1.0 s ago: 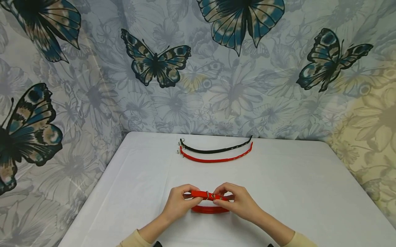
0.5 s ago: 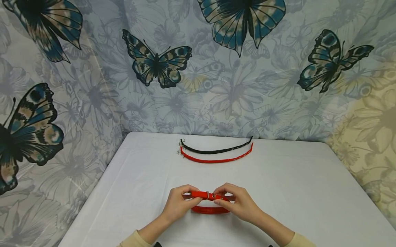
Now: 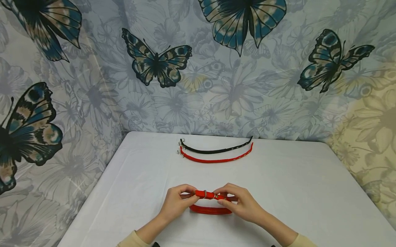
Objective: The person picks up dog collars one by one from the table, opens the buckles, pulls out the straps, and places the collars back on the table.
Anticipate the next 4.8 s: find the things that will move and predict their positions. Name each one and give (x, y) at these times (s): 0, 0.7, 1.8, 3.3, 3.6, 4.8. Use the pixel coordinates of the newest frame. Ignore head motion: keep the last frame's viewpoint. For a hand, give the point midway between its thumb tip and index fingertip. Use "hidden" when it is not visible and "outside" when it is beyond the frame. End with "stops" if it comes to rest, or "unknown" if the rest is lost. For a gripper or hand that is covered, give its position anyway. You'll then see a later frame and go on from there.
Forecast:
left hand: (205, 196) (205, 197) (205, 198) (211, 203) (210, 202) (203, 197)
right hand: (220, 200) (220, 200) (221, 201) (221, 203) (225, 202) (238, 194)

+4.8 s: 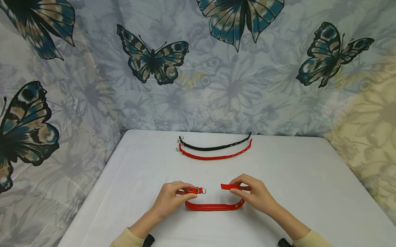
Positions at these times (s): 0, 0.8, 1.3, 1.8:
red dog collar: (214, 207) (216, 204) (218, 187) (218, 176)
left hand: (202, 194) (189, 181) (184, 168) (181, 162)
right hand: (237, 191) (256, 176) (265, 165) (264, 160)

